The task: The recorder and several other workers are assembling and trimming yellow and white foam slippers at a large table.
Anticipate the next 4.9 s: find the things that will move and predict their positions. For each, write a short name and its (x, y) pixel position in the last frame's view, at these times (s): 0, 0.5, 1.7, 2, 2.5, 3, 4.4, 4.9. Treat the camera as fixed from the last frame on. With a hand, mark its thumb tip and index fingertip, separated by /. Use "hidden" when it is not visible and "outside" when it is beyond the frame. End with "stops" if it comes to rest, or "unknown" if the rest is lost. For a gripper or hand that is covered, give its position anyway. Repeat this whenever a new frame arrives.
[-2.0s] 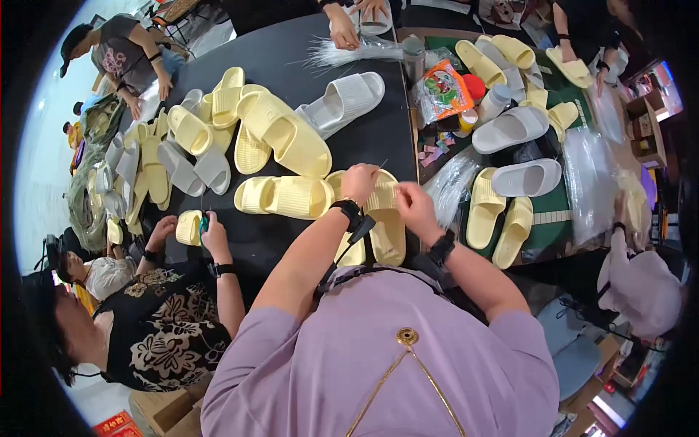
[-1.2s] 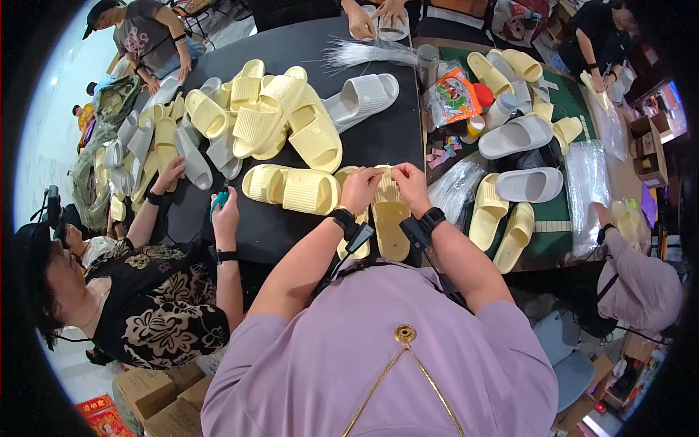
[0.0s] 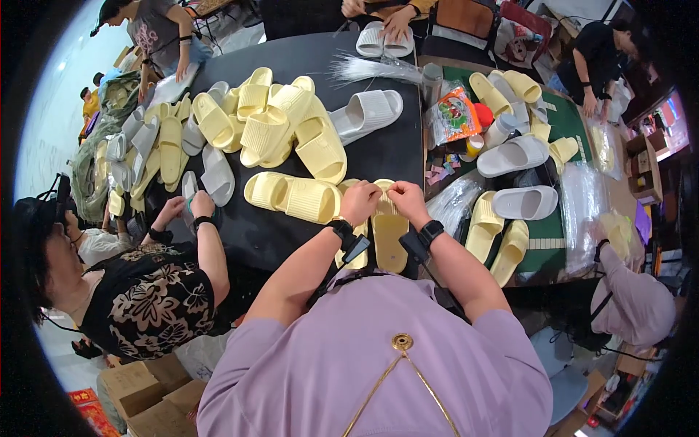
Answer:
yellow foam slipper: (274, 191) (274, 191) (274, 191) (274, 191) (274, 191) (274, 191) (271, 192) (275, 223)
yellow foam slipper: (310, 200) (310, 200) (310, 200) (310, 200) (310, 200) (310, 200) (307, 203) (315, 215)
left hand: (379, 193)/(379, 193) (381, 187)/(378, 189) (384, 193)/(383, 193) (386, 192)/(383, 192) (395, 197)/(393, 195) (383, 201)/(379, 193) (303, 208)/(283, 187) (313, 218)/(305, 218)
right hand: (390, 191)/(391, 192) (390, 190)/(391, 193) (390, 193)/(390, 194) (393, 189)/(392, 191) (400, 187)/(401, 190) (414, 180)/(413, 184) (391, 229)/(391, 233) (363, 226)/(383, 223)

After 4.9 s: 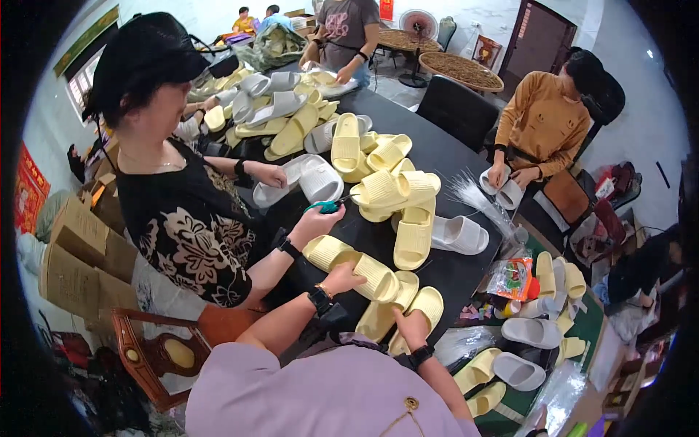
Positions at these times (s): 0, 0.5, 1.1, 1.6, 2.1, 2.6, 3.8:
yellow foam slipper: (387, 306) (443, 330) (538, 349) (547, 351) stops
yellow foam slipper: (418, 319) (467, 334) (546, 372) (542, 379) stops
yellow foam slipper: (335, 258) (335, 256) (381, 274) (393, 284) (374, 272) (369, 278) (421, 304)
yellow foam slipper: (371, 277) (366, 278) (392, 313) (401, 316) (395, 314) (363, 302) (473, 311)
left hand: (367, 278)/(359, 273) (352, 279)/(350, 277) (374, 304)/(375, 291) (397, 252)/(404, 247) (387, 297)/(382, 290) (362, 263)/(363, 268) (392, 302)/(399, 291)
right hand: (395, 311)/(409, 320) (448, 334)/(452, 336) (543, 343)/(539, 342) (534, 321)/(523, 310) (422, 323)/(429, 310) (419, 311)/(416, 307) (487, 322)/(477, 315)

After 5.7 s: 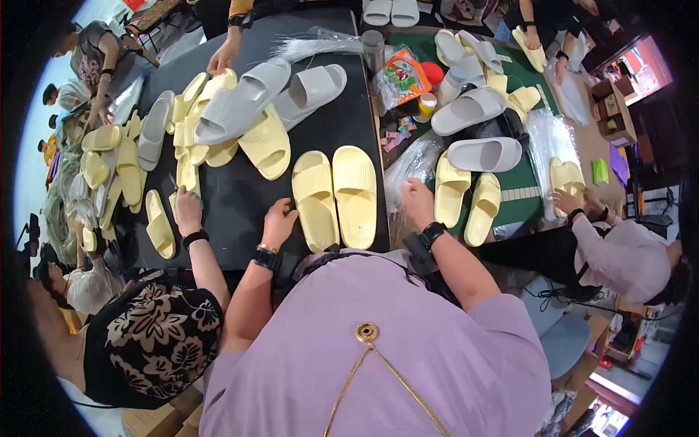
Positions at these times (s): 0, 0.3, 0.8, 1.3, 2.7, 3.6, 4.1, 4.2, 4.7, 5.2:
left hand: (294, 212)/(288, 201) (293, 217)/(289, 207) (299, 216)/(296, 208) (311, 216)/(308, 208) (310, 192)/(323, 193) (325, 237)/(324, 251) (322, 249)/(314, 256) (324, 253)/(317, 259) (322, 201)/(324, 210) (305, 174)/(298, 178)
right hand: (404, 187)/(408, 182) (426, 198)/(426, 199) (413, 195)/(413, 200) (390, 223)/(391, 224) (376, 199)/(374, 189) (372, 239)/(376, 238) (366, 235)/(371, 233) (368, 239)/(372, 237) (360, 203)/(356, 193) (373, 180)/(369, 177)

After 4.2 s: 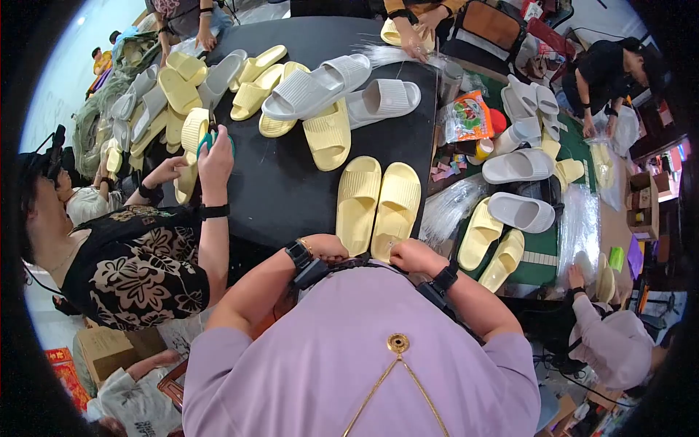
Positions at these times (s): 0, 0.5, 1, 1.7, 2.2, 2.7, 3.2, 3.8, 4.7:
thin clear plastic tie: hidden hidden hidden (404, 173) (379, 169) (380, 176) stops
left hand: (346, 258)/(338, 262) (361, 208)/(359, 217) (353, 176)/(344, 178) (350, 164)/(349, 166) (370, 172)/(368, 170) (376, 176)/(372, 175) (374, 177)/(373, 175) stops
right hand: (393, 258)/(397, 257) (396, 221)/(396, 211) (416, 203)/(414, 200) (418, 176)/(422, 179) (390, 172)/(392, 171) (385, 179)/(386, 177) stops

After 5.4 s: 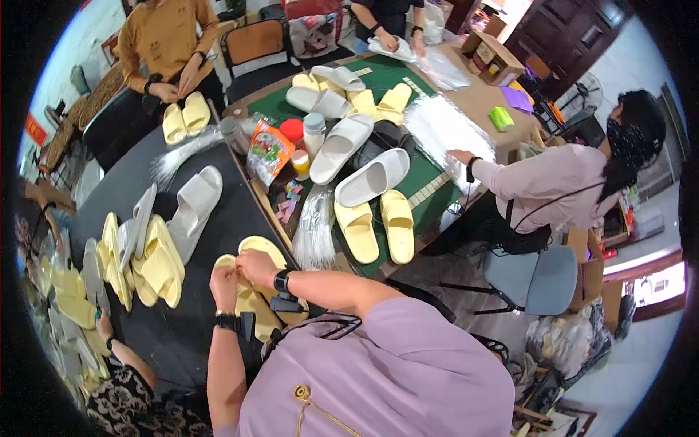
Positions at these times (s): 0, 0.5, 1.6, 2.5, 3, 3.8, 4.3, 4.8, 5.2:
yellow foam slipper: (245, 300) (245, 300) (248, 302) (318, 140) stops
yellow foam slipper: (273, 279) (273, 279) (275, 278) (339, 158) stops
yellow foam slipper: (163, 268) (163, 268) (175, 273) (223, 298) (221, 306) stops
yellow foam slipper: (156, 238) (156, 238) (161, 241) (227, 236) (262, 222) (253, 262) (249, 283) stops
left hand: (233, 273)/(231, 272) (228, 275)/(226, 272) (183, 296)/(184, 289) (230, 309)/(228, 296) (217, 309)/(210, 292) (233, 296)/(210, 284) (241, 305)/(222, 293) (244, 305)/(217, 291) (247, 302)/(219, 288)
right hand: (239, 270)/(241, 268) (233, 273)/(233, 270) (261, 301)/(273, 294) (290, 189)/(289, 199) (293, 183)/(291, 188) (278, 254)/(267, 228) (297, 256)/(291, 244) (335, 228)/(342, 227) (344, 215)/(347, 215)

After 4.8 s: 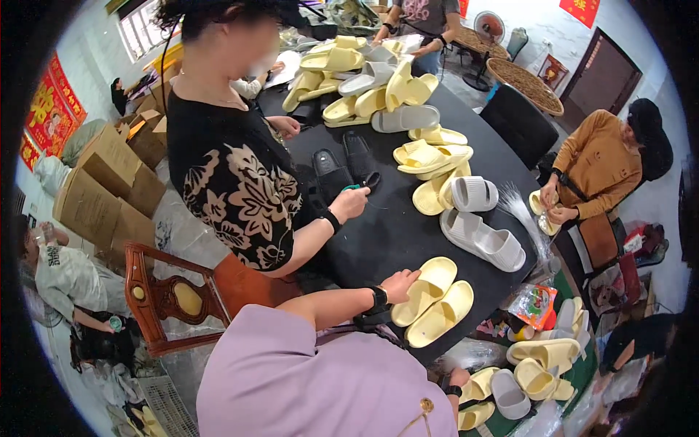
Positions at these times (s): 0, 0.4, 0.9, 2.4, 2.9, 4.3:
thin clear plastic tie: hidden hidden hidden (450, 329) (453, 342) (456, 258)
right hand: (457, 368)/(456, 374) (463, 372)/(462, 374) (456, 360)/(456, 359) (458, 337)/(456, 333) (450, 345)/(447, 344) (489, 336)/(489, 331)

